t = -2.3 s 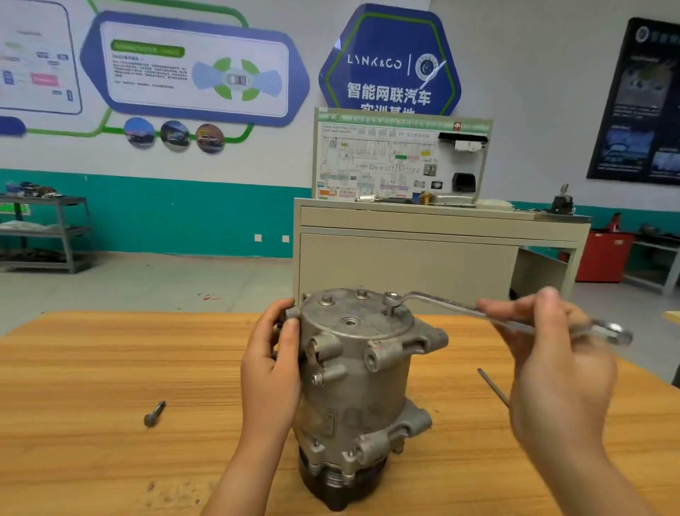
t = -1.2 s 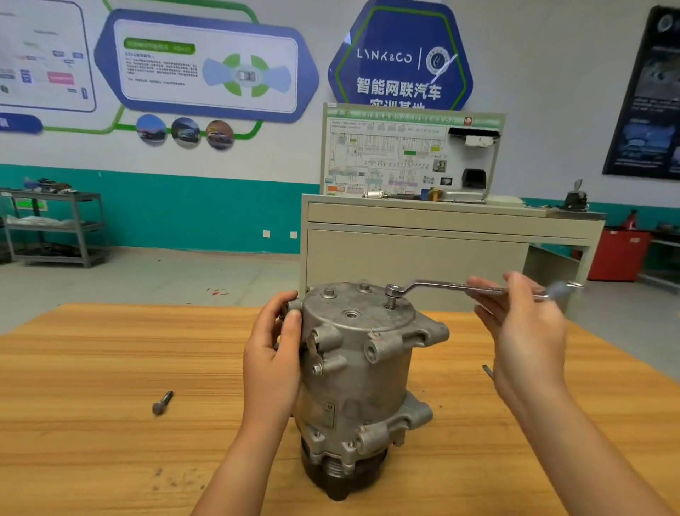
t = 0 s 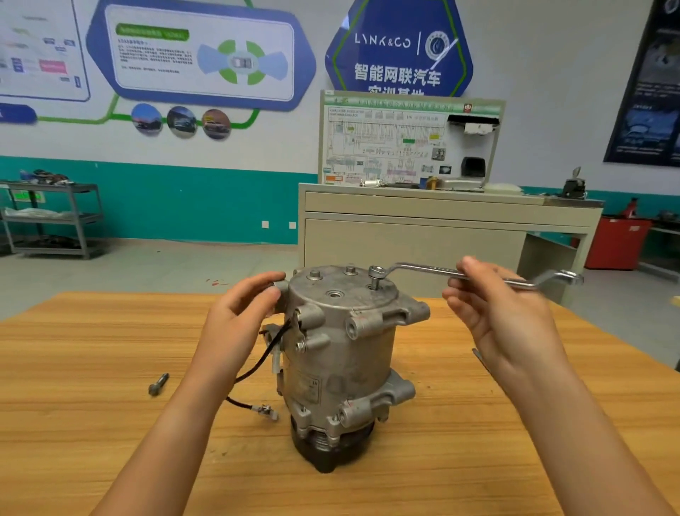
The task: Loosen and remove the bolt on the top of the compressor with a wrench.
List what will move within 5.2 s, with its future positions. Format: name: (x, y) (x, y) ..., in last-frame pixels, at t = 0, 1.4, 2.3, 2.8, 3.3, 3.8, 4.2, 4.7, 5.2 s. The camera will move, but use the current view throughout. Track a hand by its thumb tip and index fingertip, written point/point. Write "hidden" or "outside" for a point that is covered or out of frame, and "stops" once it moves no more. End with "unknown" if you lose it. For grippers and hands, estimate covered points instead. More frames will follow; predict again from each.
silver offset ring wrench: (476, 277) (451, 260) (434, 258) (431, 257) (432, 265) (434, 267) (432, 265) (437, 280) (411, 272)
dark steel flange bolt: (158, 385) (158, 385) (158, 385) (158, 385) (158, 385) (182, 374) hidden hidden hidden
dark steel flange bolt: (376, 279) (124, 396) (139, 388) (149, 383) stops
left hand: (276, 285)/(287, 271) (128, 406)/(128, 400) (179, 328)/(172, 304) (262, 257)/(276, 246) (201, 316)/(210, 306) (189, 368)/(199, 370) (280, 247)/(291, 237) (367, 266)/(370, 264) (363, 248)/(369, 267)
right hand: (460, 259)/(457, 267) (457, 247)/(458, 252) (425, 251)/(426, 252) (417, 250)/(431, 248) (417, 254)/(429, 252) (416, 253)/(429, 256) (417, 251)/(430, 254) (417, 297)/(428, 327) (407, 272)/(374, 244)

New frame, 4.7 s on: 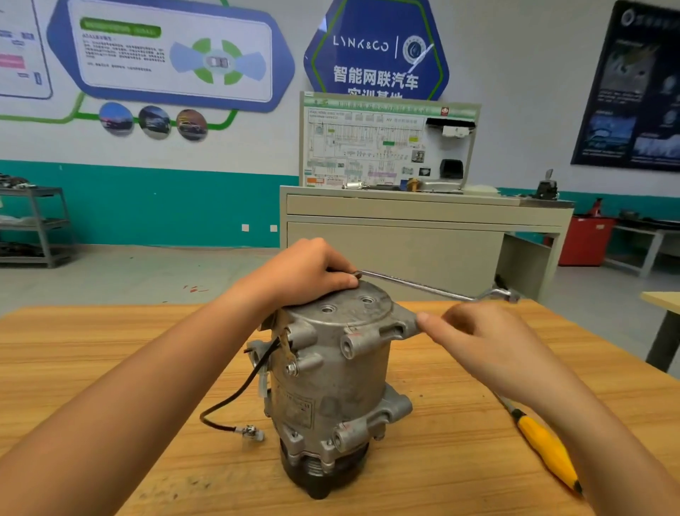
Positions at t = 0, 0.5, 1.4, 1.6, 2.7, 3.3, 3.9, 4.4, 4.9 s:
silver offset ring wrench: (430, 289) (405, 283) (384, 296) (405, 285) (273, 291) (376, 252) (270, 289) (379, 253) (255, 267)
left hand: (358, 276)/(360, 274) (354, 258)/(360, 277) (283, 279)/(292, 268) (275, 282)/(296, 271) (249, 253)/(272, 256) (271, 278)/(294, 279) (277, 307)/(289, 295) (269, 280)/(293, 276) (261, 275)/(273, 289)
right hand: (414, 310)/(424, 340) (402, 284)/(366, 254) (365, 295)/(397, 309) (379, 288)/(406, 295) (170, 352)/(217, 296) (377, 237)/(397, 236) (177, 345)/(230, 312) (390, 240)/(388, 249) (159, 288)/(220, 292)

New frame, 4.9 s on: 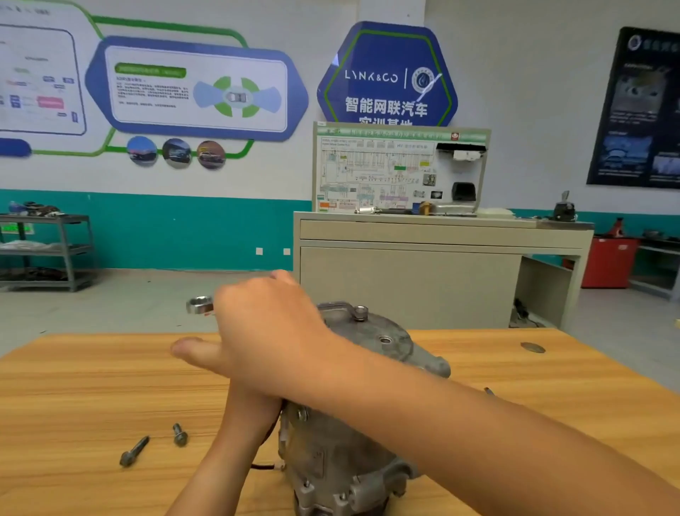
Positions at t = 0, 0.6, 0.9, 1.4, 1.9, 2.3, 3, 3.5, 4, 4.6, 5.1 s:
silver offset ring wrench: (271, 306) (416, 289) (363, 285) (282, 322) (431, 295) (347, 283) (441, 312) (361, 289) (366, 352) (362, 284) (363, 353)
dark steel flange bolt: (361, 314) (361, 311) (360, 314) (357, 318) (360, 312) (360, 312) (360, 314) (361, 310) (361, 310) (362, 311) (346, 320)
left hand: (276, 312)/(289, 328) (282, 318)/(309, 315) (282, 316)/(306, 311) (99, 400)/(126, 366) (282, 317)/(307, 313) (281, 318)/(308, 312) (286, 319)/(312, 325) (283, 317)/(311, 329) (285, 320)/(308, 343) (284, 318)/(310, 323) (285, 324)/(309, 335)
right hand: (174, 330)/(235, 333) (432, 267)/(456, 253) (338, 260)/(359, 244) (152, 375)/(198, 340) (465, 266)/(470, 261) (312, 272)/(324, 265) (497, 279)/(471, 296) (342, 273)/(349, 279) (291, 379)/(298, 368) (339, 273)/(355, 276) (293, 364)/(315, 395)

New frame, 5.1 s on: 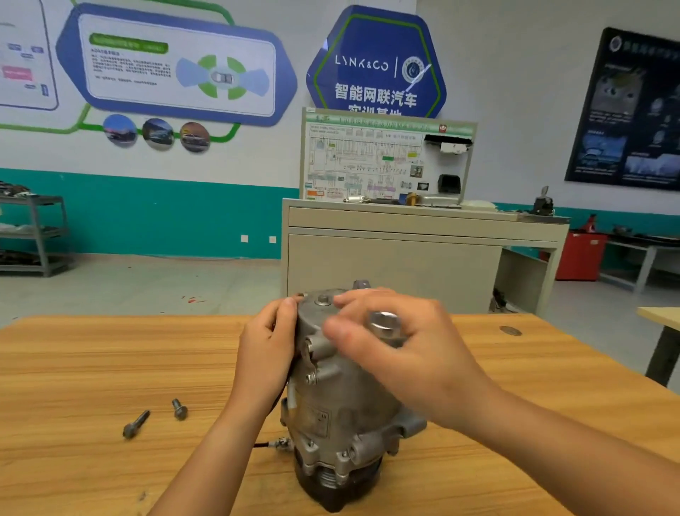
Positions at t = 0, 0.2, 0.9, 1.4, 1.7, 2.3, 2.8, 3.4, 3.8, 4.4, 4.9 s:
silver offset ring wrench: (376, 314) (445, 289) (282, 279) (420, 271) (351, 262) (448, 294) (339, 260) (417, 305) (410, 269) (445, 263) (474, 272)
dark steel flange bolt: (136, 425) (136, 425) (136, 425) (136, 425) (136, 425) (136, 425) (136, 425) (136, 425) (136, 425) (109, 433) (82, 441)
dark steel flange bolt: (361, 286) (360, 288) (356, 292) (361, 289) (358, 288) (354, 287) (354, 285) (350, 285) (361, 288) (364, 277) (144, 443)
left hand: (289, 300)/(313, 310) (289, 294)/(315, 302) (288, 305)/(303, 314) (289, 292)/(315, 303) (290, 293)/(315, 306) (291, 295)/(311, 321) (291, 294)/(313, 297) (292, 296)/(314, 300) (293, 291)/(297, 271) (366, 258)/(370, 258) (88, 445)/(85, 441)
right hand: (318, 321)/(330, 353) (481, 266)/(458, 279) (211, 312)/(241, 301) (447, 262)/(451, 258) (306, 249)/(324, 251) (487, 279)/(468, 275) (305, 241)/(311, 249) (446, 281)/(421, 282) (419, 257)/(418, 264) (438, 251)/(456, 240) (469, 280)/(448, 271)

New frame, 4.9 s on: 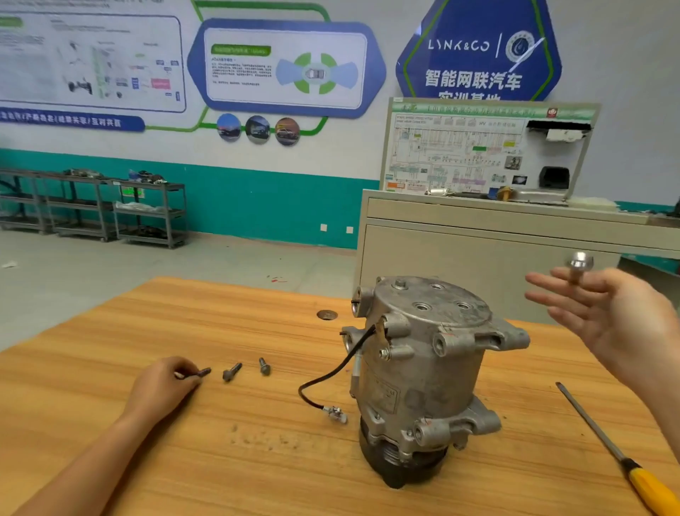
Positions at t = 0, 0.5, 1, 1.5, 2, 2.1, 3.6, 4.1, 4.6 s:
silver offset ring wrench: (577, 272) (595, 283) (459, 335) (530, 315) (535, 311) (534, 319) (457, 273) (326, 278) (454, 334)
dark steel flange bolt: (197, 373) (230, 369) stops
dark steel flange bolt: (399, 284) (399, 284) (399, 284) (399, 284) (399, 284) (399, 284) (436, 304) stops
left hand: (198, 380)/(197, 377) (230, 338)/(236, 319) (371, 283)/(383, 281) (442, 357)/(419, 330) (435, 341)/(371, 272) (437, 343)/(379, 278) (427, 336)/(388, 278) (418, 331)/(398, 313) (415, 341)/(378, 280)
right hand: (569, 281)/(544, 269) (565, 272)/(549, 301) (423, 353)/(466, 331) (483, 316)/(497, 299) (522, 302)/(486, 264) (525, 311)/(484, 267) (451, 259)/(441, 251) (307, 246)/(310, 262) (400, 351)/(373, 331)

